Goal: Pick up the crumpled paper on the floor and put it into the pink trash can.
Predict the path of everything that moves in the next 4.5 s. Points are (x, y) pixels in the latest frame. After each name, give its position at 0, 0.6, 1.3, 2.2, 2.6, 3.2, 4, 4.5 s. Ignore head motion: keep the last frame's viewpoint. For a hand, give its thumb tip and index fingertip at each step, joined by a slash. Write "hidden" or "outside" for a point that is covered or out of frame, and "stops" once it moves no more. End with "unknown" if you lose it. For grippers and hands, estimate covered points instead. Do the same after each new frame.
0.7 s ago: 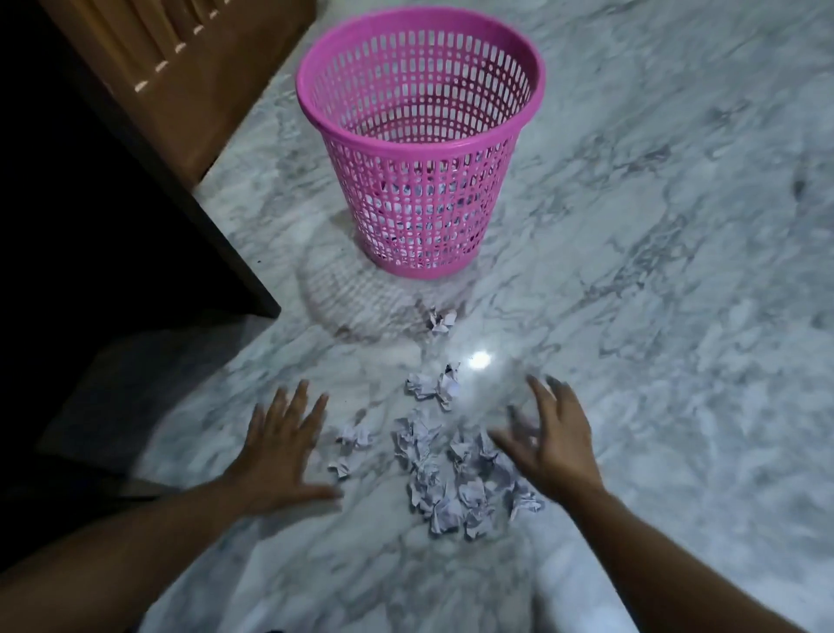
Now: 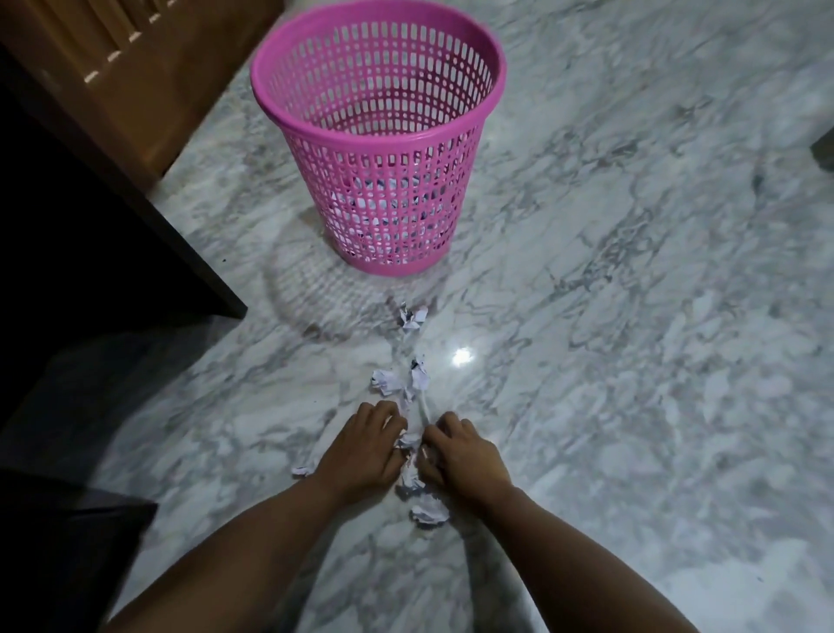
bunch of crumpled white paper: (401, 441) (352, 124) hidden hidden hidden hidden hidden hidden
bunch of crumpled white paper: (431, 458) (474, 145) hidden hidden hidden hidden hidden hidden
bunch of crumpled paper scraps: (386, 382) (386, 382) (386, 382) (398, 378) (390, 379) (397, 391) (405, 325) (389, 330)
bunch of crumpled paper scraps: (427, 506) (427, 506) (427, 506) (419, 419) (446, 364) (424, 359) (418, 317) (425, 333)
left hand: (403, 450)/(402, 433) (345, 118)/(339, 89) (390, 259)/(385, 214) (408, 427)/(407, 379) (395, 384)/(392, 374) (423, 408)/(396, 382) (402, 325)/(416, 300) (386, 334)/(386, 336)
right hand: (420, 460)/(428, 438) (451, 140)/(464, 157) (480, 214)/(470, 208) (410, 444)/(418, 429) (434, 374)/(447, 373) (416, 360)/(429, 363) (415, 330)/(421, 311) (427, 343)/(434, 343)

